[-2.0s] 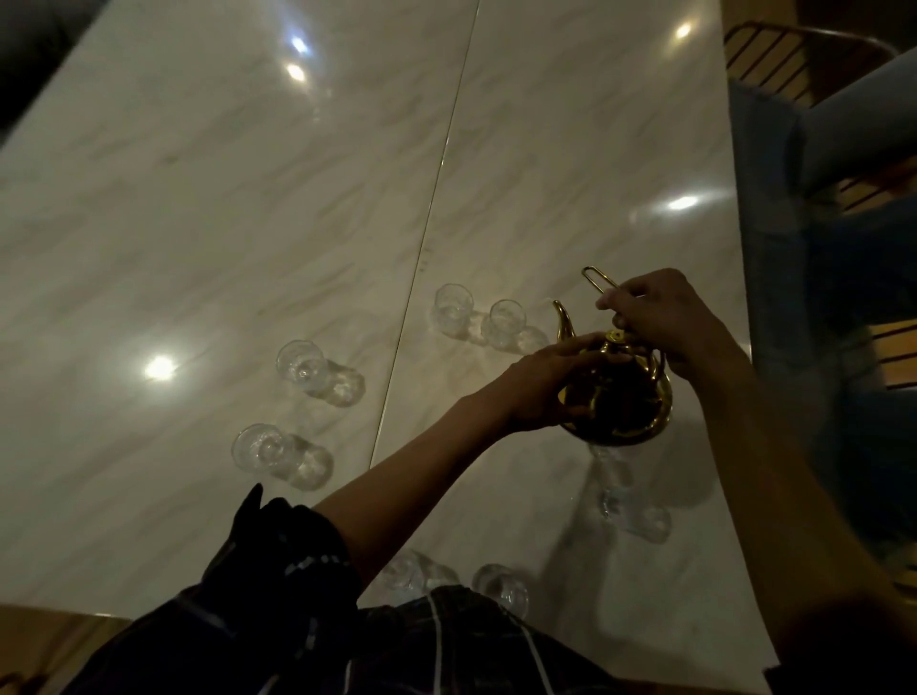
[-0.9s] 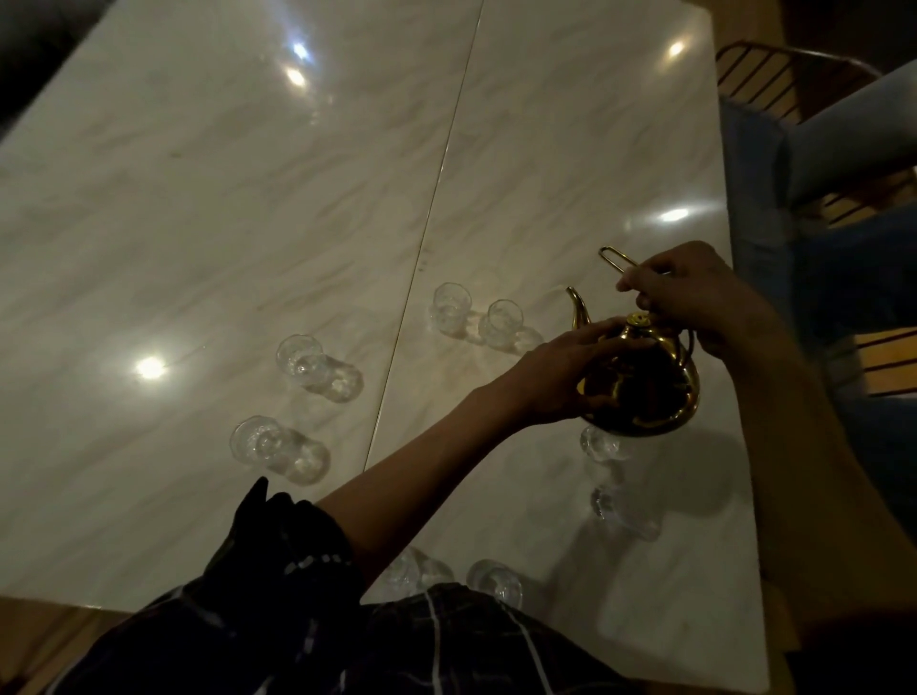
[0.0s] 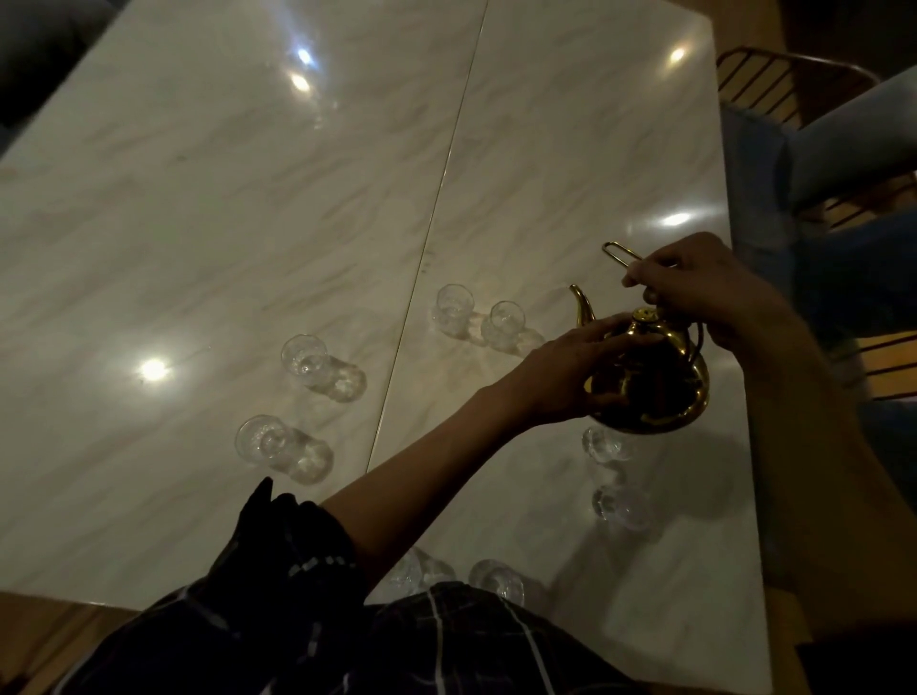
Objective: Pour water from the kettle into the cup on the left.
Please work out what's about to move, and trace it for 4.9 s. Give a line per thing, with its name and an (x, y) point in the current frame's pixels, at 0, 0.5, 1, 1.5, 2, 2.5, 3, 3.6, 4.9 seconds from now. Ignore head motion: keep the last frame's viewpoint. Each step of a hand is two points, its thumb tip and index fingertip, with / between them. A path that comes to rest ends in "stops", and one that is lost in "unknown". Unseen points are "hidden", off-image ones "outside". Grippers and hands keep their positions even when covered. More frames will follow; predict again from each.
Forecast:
gold metal kettle: (648, 374) (646, 373) (651, 372) (652, 372) (651, 373) (628, 377) (591, 378) (541, 354) (577, 337)
left hand: (621, 394)/(649, 332) (618, 395)/(647, 332) (622, 395)/(650, 330) (623, 392)/(651, 328) (624, 395)/(650, 331) (601, 395)/(630, 336) (560, 395)/(590, 347) (515, 381)/(539, 318) (551, 370)/(571, 296)
right hand: (632, 265)/(621, 277) (628, 265)/(618, 276) (633, 265)/(625, 274) (634, 264)/(626, 273) (632, 267)/(624, 276) (613, 277)/(605, 289) (578, 292)/(574, 305) (515, 263)/(511, 277) (539, 231)/(533, 249)

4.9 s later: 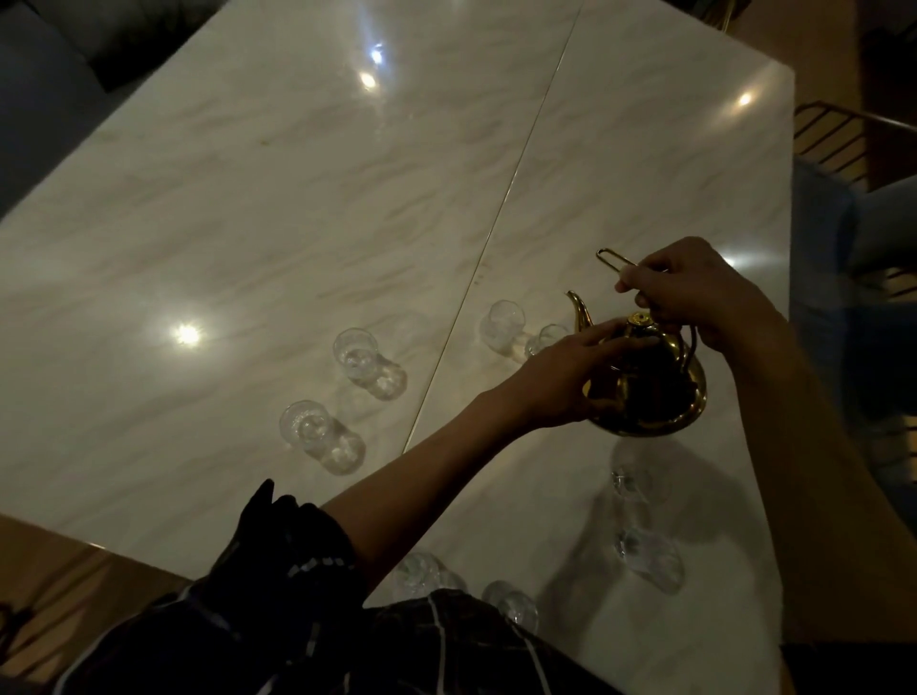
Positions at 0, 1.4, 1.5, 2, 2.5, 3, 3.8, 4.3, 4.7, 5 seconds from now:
gold metal kettle: (645, 377) (658, 378) (659, 378) (658, 376) (659, 374) (658, 374) (655, 375) (649, 377) (633, 379) (621, 383)
left hand: (611, 405)/(642, 335) (625, 406)/(654, 332) (626, 407)/(655, 332) (625, 404)/(655, 330) (627, 402)/(655, 327) (625, 405)/(653, 330) (624, 406)/(651, 332) (618, 404)/(645, 334) (599, 408)/(630, 341) (588, 406)/(619, 345)
right hand: (624, 266)/(613, 283) (634, 263)/(626, 278) (635, 264)/(626, 277) (634, 262)/(626, 274) (634, 259)/(626, 272) (632, 262)/(626, 274) (630, 263)/(622, 275) (626, 266)/(617, 281) (614, 276)/(605, 290) (604, 287)/(597, 303)

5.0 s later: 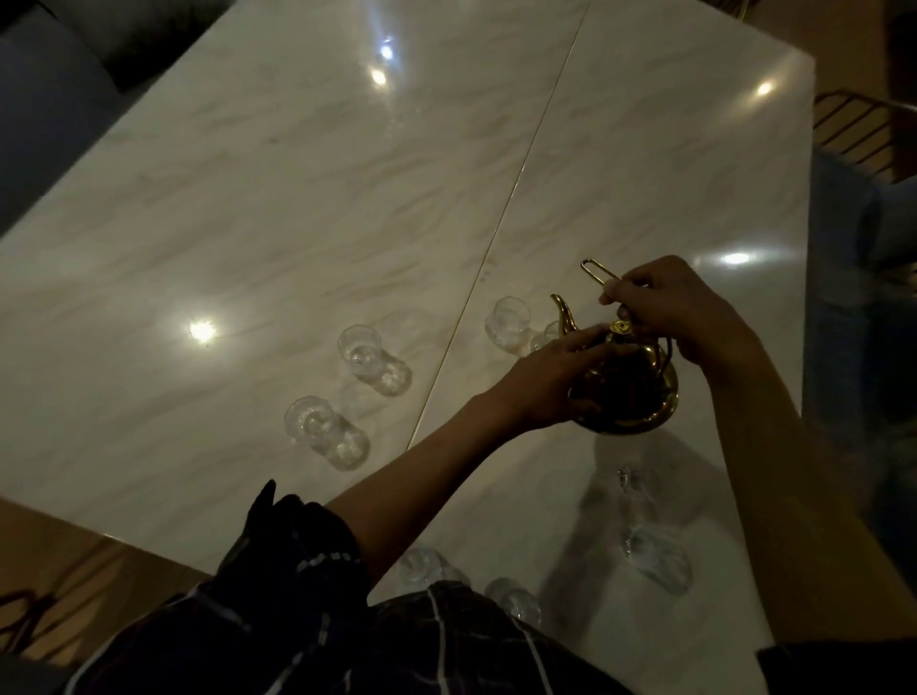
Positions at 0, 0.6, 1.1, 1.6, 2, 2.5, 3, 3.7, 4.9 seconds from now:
gold metal kettle: (623, 381) (584, 435) (497, 444) (440, 416) (436, 410) (436, 410) (450, 402) (453, 404) (461, 402)
left hand: (590, 404)/(622, 342) (548, 450)/(584, 390) (464, 463)/(486, 399) (416, 438)/(427, 371) (418, 435)/(421, 364) (420, 434)/(421, 361) (436, 432)/(434, 356) (440, 432)/(433, 353) (447, 432)/(440, 352)
right hand: (606, 284)/(599, 300) (562, 345)/(554, 361) (447, 359)/(445, 377) (373, 328)/(379, 345) (363, 324)/(372, 339) (358, 321)/(369, 335) (370, 314)/(381, 328) (370, 314)/(381, 325) (372, 310)/(382, 320)

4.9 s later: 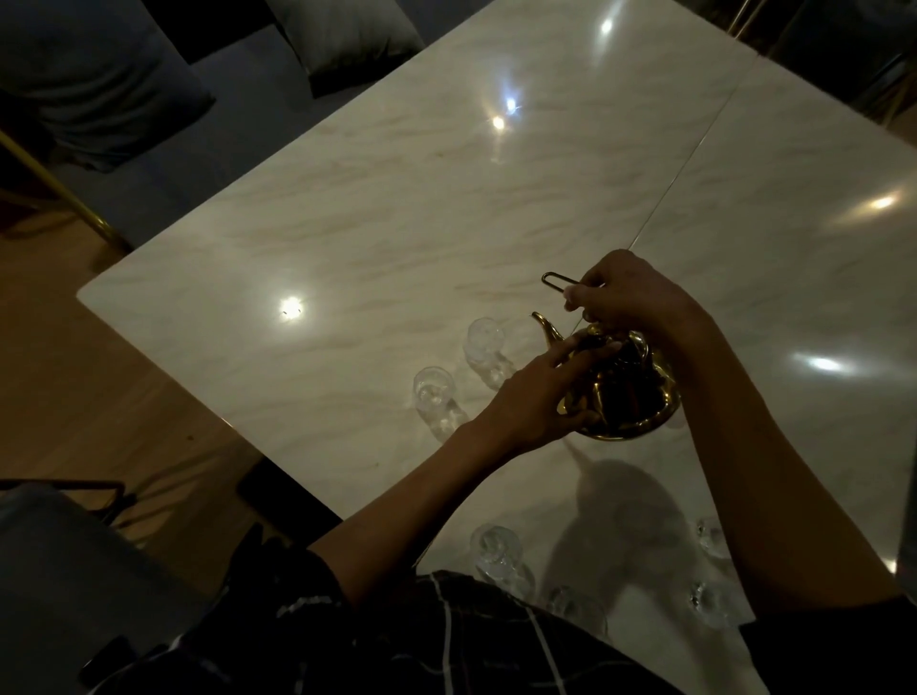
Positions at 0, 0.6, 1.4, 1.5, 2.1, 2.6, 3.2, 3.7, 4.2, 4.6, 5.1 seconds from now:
gold metal kettle: (620, 385) (620, 384) (624, 379) (623, 379) (624, 377) (609, 387) (570, 407) (547, 434) (562, 436) stops
left hand: (594, 411)/(608, 340) (593, 412)/(608, 338) (594, 406)/(610, 334) (594, 406)/(610, 333) (594, 407)/(609, 333) (579, 412)/(597, 342) (548, 438)/(566, 371) (519, 457)/(535, 394) (531, 460)/(544, 392) stops
right hand: (568, 290)/(566, 302) (564, 287)/(565, 301) (570, 281)/(569, 295) (569, 281)/(569, 296) (571, 281)/(571, 295) (560, 291)/(560, 306) (536, 325)/(536, 345) (486, 357)/(492, 374) (489, 355)/(496, 370) (487, 355)/(497, 368) (482, 361)/(493, 374)

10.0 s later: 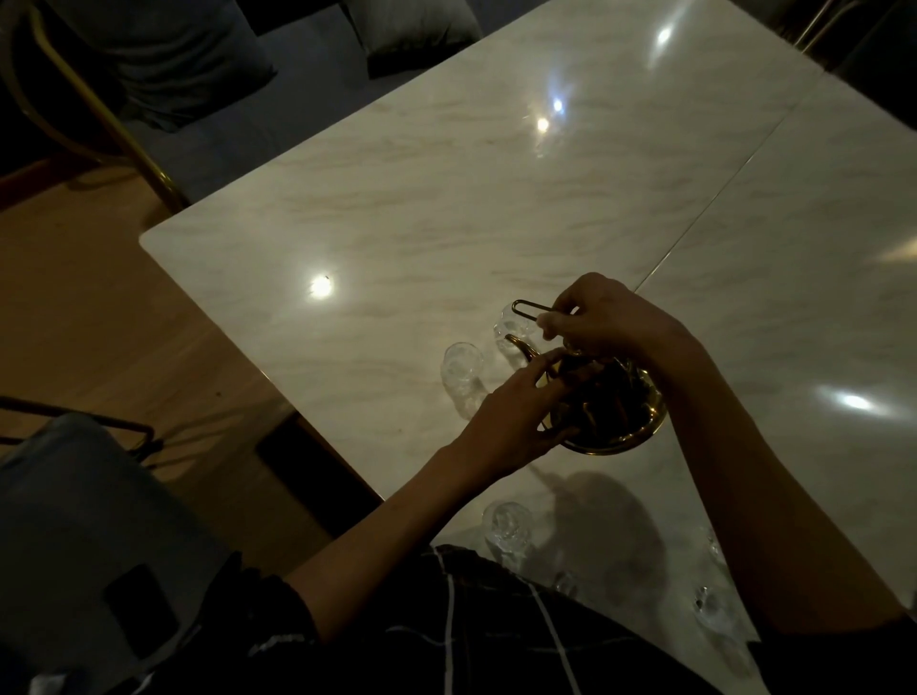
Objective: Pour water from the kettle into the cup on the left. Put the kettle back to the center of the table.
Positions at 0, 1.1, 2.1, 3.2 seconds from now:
gold metal kettle: (603, 401) (588, 423) (644, 515) (639, 457)
left hand: (572, 424)/(589, 359) (561, 443)/(591, 390) (614, 521)/(631, 480) (602, 469)/(631, 439)
right hand: (536, 315)/(542, 331) (568, 337)/(565, 360) (692, 493)/(672, 493) (661, 438)/(651, 437)

